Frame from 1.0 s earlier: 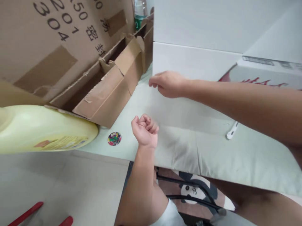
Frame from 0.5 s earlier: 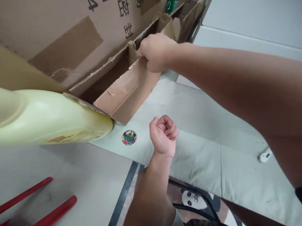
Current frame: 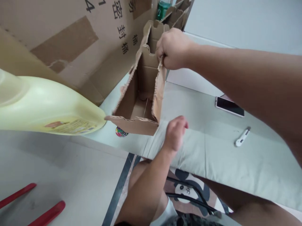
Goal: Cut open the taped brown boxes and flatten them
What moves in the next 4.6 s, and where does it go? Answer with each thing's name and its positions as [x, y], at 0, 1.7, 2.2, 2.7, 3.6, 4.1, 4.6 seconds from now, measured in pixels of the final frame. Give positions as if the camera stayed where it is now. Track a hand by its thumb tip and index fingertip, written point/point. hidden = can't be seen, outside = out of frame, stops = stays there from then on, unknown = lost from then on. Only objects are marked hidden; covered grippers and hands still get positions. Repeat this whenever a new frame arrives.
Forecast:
small brown cardboard box: hidden [238, 120] [226, 123] [289, 140] [288, 144] [276, 145] [278, 146]
white utility knife: [243, 137] [240, 132] [261, 133] [292, 136] outside outside outside
left hand: [187, 119]/[186, 131] [224, 140]/[197, 109] unknown

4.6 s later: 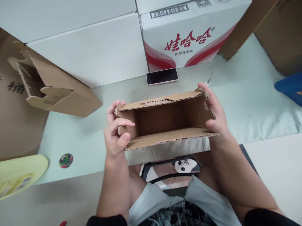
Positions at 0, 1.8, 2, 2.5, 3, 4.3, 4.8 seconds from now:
left hand: [131, 135]/[131, 129] [126, 128]/[131, 122] stops

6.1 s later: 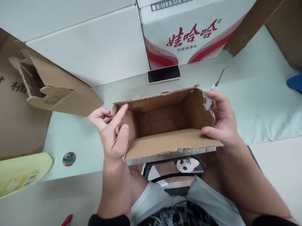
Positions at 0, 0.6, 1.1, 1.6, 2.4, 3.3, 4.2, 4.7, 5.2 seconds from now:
small brown cardboard box: [166, 122] [165, 121] [161, 113] [163, 115] [163, 115] [161, 110] [158, 108] stops
white utility knife: [210, 98] [204, 104] [209, 100] [208, 101] [206, 102] [209, 104] [207, 104] stops
left hand: [126, 125]/[125, 107] [108, 139]/[137, 109] [138, 134]/[108, 103] [138, 121]/[138, 121] [150, 141]/[148, 121] [149, 137]/[140, 115] [143, 134]/[132, 112] stops
right hand: [198, 132]/[202, 96] [220, 116]/[182, 108] [186, 117]/[187, 100] [186, 112]/[189, 93] [188, 111]/[189, 94] [197, 106]/[192, 93] unknown

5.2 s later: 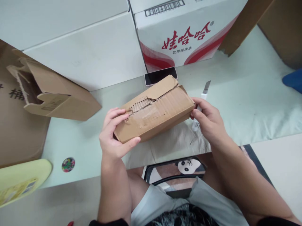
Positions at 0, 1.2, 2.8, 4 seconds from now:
small brown cardboard box: [156, 110] [156, 110] [172, 102] [178, 135]
white utility knife: [201, 105] [200, 106] [204, 103] [259, 133]
left hand: [141, 138]/[130, 116] [142, 137]/[131, 116] [142, 118]/[153, 125] [171, 153]/[168, 139]
right hand: [189, 110]/[184, 101] [189, 109]/[183, 103] [189, 119]/[182, 97] [235, 123]/[215, 120]

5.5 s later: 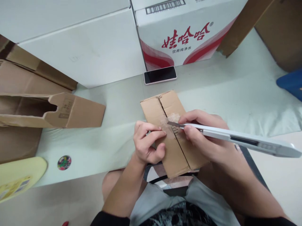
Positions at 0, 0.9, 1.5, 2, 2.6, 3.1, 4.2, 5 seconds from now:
white utility knife: [234, 137] [225, 141] [224, 142] [222, 143] [221, 144] [225, 145] [218, 156] [225, 151]
left hand: [165, 143]/[166, 135] [161, 137]/[166, 135] [160, 135]/[167, 134] [160, 135]/[166, 134] stops
right hand: [183, 125]/[181, 130] [179, 125]/[175, 127] [181, 125]/[176, 127] [180, 124]/[174, 124] [180, 126]/[175, 126] [182, 128]/[178, 129] [177, 129]/[175, 132] [182, 128]/[180, 131]

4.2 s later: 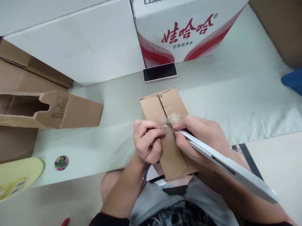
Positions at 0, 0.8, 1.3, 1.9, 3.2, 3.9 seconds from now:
white utility knife: [222, 161] [230, 156] [228, 156] [232, 159] [237, 154] [226, 151]
right hand: [178, 130]/[176, 134] [183, 129]/[181, 133] [183, 130]/[179, 133] [183, 133]/[183, 137] [184, 136]/[185, 141] [185, 138]/[185, 141]

